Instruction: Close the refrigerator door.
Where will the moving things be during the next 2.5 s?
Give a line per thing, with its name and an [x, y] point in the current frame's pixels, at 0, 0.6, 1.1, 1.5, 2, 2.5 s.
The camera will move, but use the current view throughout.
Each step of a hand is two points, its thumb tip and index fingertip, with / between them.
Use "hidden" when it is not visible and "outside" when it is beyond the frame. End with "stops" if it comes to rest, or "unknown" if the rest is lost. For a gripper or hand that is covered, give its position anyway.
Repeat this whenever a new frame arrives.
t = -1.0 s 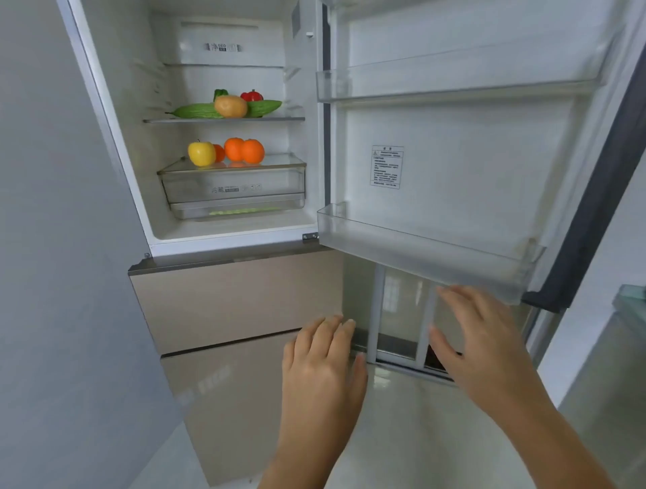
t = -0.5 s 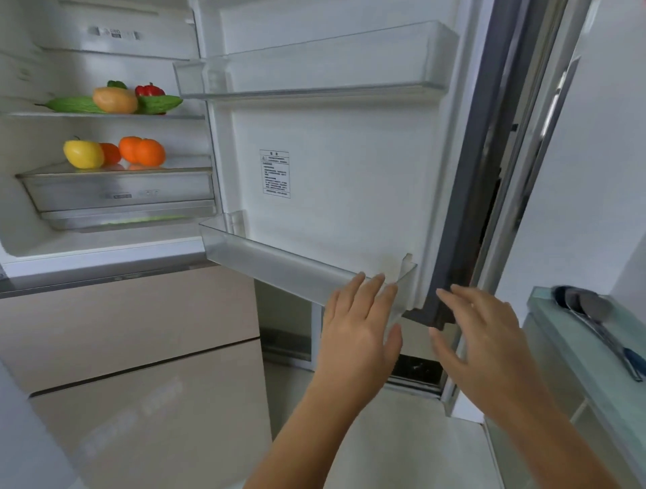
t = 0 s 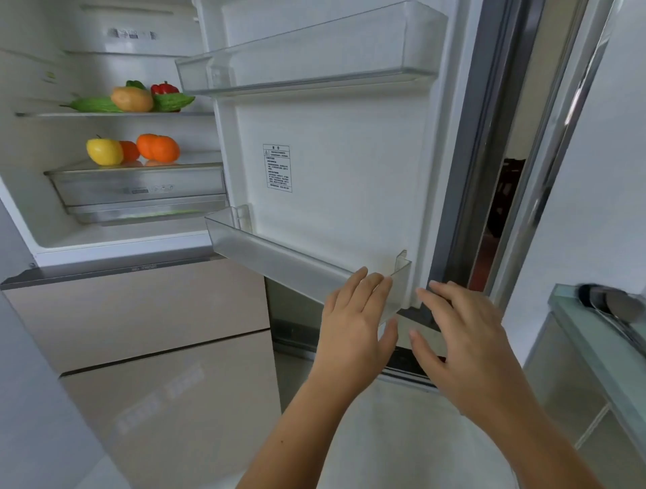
upper refrigerator door: [338, 141] [282, 149] [198, 160] [119, 174] [85, 184] [77, 175]
left hand: [394, 316]/[387, 279] [260, 365]/[260, 316] [71, 392]/[76, 331] outside outside outside
right hand: [414, 325]/[419, 293] [274, 399]/[295, 347] outside/[55, 416] outside outside outside

